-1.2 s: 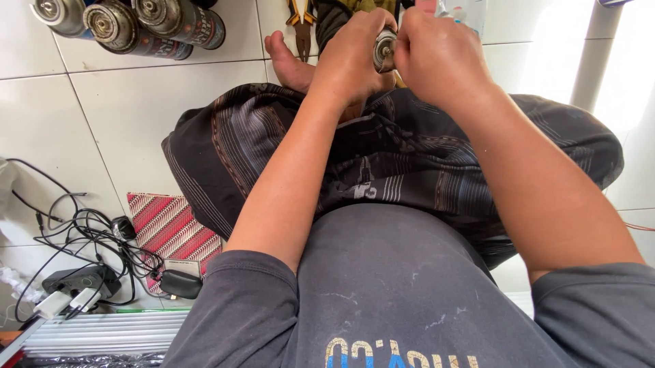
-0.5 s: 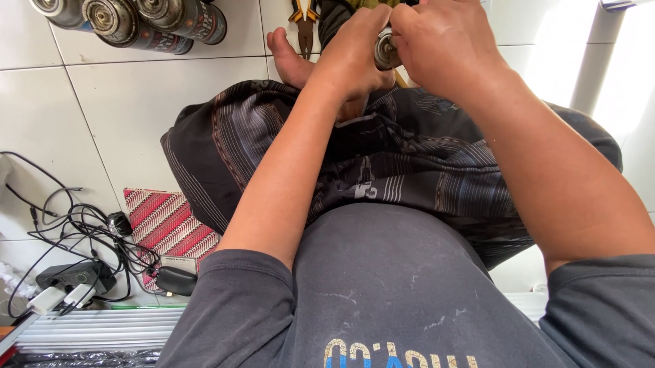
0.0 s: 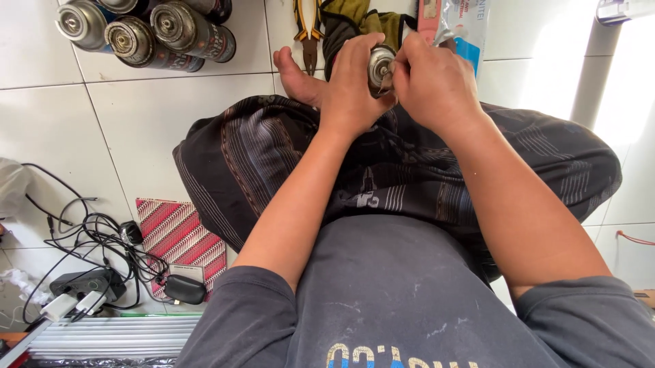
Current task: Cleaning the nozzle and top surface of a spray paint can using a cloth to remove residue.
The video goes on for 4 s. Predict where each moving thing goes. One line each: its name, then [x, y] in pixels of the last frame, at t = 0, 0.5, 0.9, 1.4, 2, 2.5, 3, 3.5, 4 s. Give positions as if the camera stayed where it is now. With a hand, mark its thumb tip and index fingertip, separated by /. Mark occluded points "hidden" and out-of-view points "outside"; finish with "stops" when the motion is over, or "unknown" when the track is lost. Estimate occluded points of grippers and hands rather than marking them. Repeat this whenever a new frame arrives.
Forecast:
metal spray can: [381, 70] [383, 69] [408, 69] [398, 71] [379, 48] [369, 61] [372, 62] stops
small brownish cloth scrap: [388, 79] [401, 76] [412, 74] [415, 90] [419, 109] [395, 86] [383, 87] [384, 86] [388, 81]
left hand: [393, 90]/[381, 39] [388, 94]/[394, 42] [416, 97]/[411, 52] [401, 100]/[400, 56] [385, 76]/[387, 31] [377, 86]/[372, 37] [387, 77]/[375, 44] [393, 86]/[376, 48] [387, 90]/[377, 45]
right hand: [399, 65]/[407, 65] [413, 51]/[410, 61] [434, 69]/[433, 72] [419, 57]/[424, 63] [417, 95]/[420, 103] [401, 71]/[406, 76] [390, 74]/[394, 80] [389, 76]/[398, 83] [397, 73]/[399, 79]

